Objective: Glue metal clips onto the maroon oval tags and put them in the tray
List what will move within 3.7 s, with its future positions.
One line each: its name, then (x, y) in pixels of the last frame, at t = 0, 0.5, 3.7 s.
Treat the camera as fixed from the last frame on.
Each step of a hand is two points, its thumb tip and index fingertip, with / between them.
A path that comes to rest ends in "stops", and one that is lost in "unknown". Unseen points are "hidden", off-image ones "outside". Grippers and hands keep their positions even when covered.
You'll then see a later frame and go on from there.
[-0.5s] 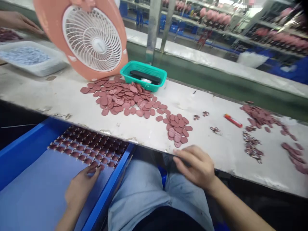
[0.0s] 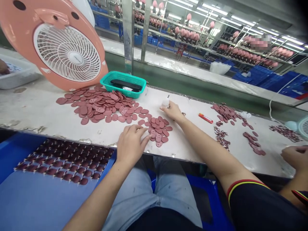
translucent glue bottle: (166, 103) (183, 122) hidden
left hand: (149, 136)/(146, 132) (159, 146)/(158, 139) (141, 182)/(142, 169)
right hand: (160, 106)/(164, 104) (174, 127)/(175, 124) unknown

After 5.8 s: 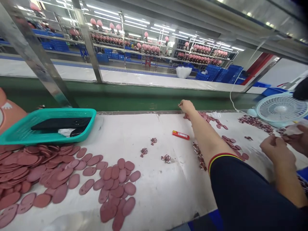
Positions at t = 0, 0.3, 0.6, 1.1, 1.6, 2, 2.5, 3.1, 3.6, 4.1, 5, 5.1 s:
small metal clip: (180, 105) (158, 121) hidden hidden hidden hidden hidden hidden hidden hidden hidden hidden
right hand: (176, 104)/(177, 102) (156, 123)/(154, 122) unknown

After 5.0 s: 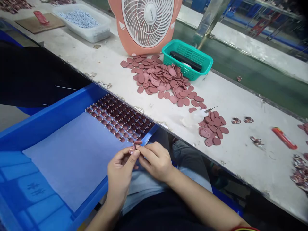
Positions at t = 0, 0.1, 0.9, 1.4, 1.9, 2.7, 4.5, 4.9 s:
translucent glue bottle: (194, 119) (194, 119) (194, 119) (194, 119) (260, 126) (253, 176) hidden hidden
maroon oval tag: (137, 144) (126, 142) (122, 144) (122, 141) (133, 145) stops
small metal clip: (132, 150) (121, 146) (119, 145) (124, 144) (132, 143) stops
maroon oval tag: hidden hidden hidden hidden hidden (228, 171) (176, 159) (185, 166)
left hand: (137, 150)/(134, 150) (127, 145)/(126, 145) (125, 143)/(124, 144) (126, 141)/(124, 142) (189, 149)/(197, 141) (217, 172)/(233, 177) (176, 156)/(174, 147) (187, 168)/(182, 154)
right hand: (140, 155)/(136, 149) (140, 159)/(138, 153) (167, 160)/(163, 156) (189, 148)/(194, 139) (233, 122)/(236, 122) (233, 170)/(235, 166) unknown

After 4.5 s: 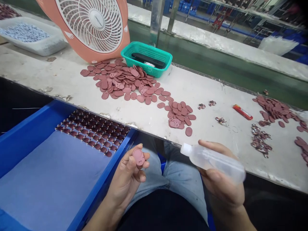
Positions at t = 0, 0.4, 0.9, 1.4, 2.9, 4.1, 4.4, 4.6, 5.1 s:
translucent glue bottle: hidden hidden (195, 180) (196, 180) (150, 113) (173, 123) (205, 157) (206, 169) (201, 170)
maroon oval tag: (139, 157) (143, 162) (144, 163) (143, 163) (133, 151) (135, 158) (144, 160) (146, 161) (146, 161)
left hand: (135, 155)/(140, 146) (142, 164)/(143, 152) (143, 165)/(144, 152) (143, 165)/(144, 152) (133, 151)/(135, 142) (131, 154)/(137, 146) (142, 159)/(144, 148) (146, 164)/(144, 149) (146, 164)/(144, 150)

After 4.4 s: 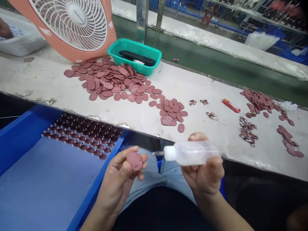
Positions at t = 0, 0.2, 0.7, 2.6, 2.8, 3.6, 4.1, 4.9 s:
translucent glue bottle: (193, 153) (196, 164) (190, 166) (148, 113) stops
maroon oval tag: (134, 161) (137, 162) (137, 162) hidden (140, 144) (146, 170) (145, 171) (140, 174)
small metal clip: (176, 60) (176, 60) (176, 60) (218, 60) (220, 60) hidden hidden hidden
left hand: (132, 161)/(135, 148) (135, 165)/(135, 150) (136, 166)/(135, 151) unknown
right hand: (219, 153)/(192, 141) (202, 168)/(194, 151) (194, 169)/(189, 154) (215, 59)/(216, 59) (215, 65)/(210, 65) (155, 175)/(148, 171) (155, 176)/(147, 176) (152, 182)/(140, 182)

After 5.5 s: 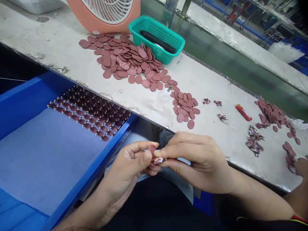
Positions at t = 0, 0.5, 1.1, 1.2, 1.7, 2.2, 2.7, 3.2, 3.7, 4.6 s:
translucent glue bottle: (162, 100) (162, 100) (162, 100) (162, 100) (162, 100) (162, 100) (162, 100) (162, 100) (162, 100) (186, 128)
maroon oval tag: (153, 153) (152, 153) (150, 154) (149, 154) (144, 153) (138, 131) (106, 135) (103, 144) (103, 141) hidden
small metal clip: (158, 160) (157, 158) (154, 156) (153, 157) (148, 151) (141, 135) (97, 140) hidden hidden hidden
left hand: (153, 150)/(157, 148) (152, 148)/(156, 147) (151, 149)/(153, 149) (151, 149)/(153, 148) (143, 149)/(147, 150) (126, 136)/(133, 137) (104, 139)/(101, 139) (108, 141)/(108, 142) (109, 140)/(109, 141) (147, 118)/(151, 104)
right hand: (163, 162)/(153, 162) (160, 160)/(154, 157) (159, 160)/(151, 155) (158, 161)/(150, 156) (155, 157)/(147, 147) (144, 140)/(141, 135) (110, 147)/(105, 144) (131, 156)/(126, 153) (139, 151)/(133, 148) (179, 134)/(177, 127)

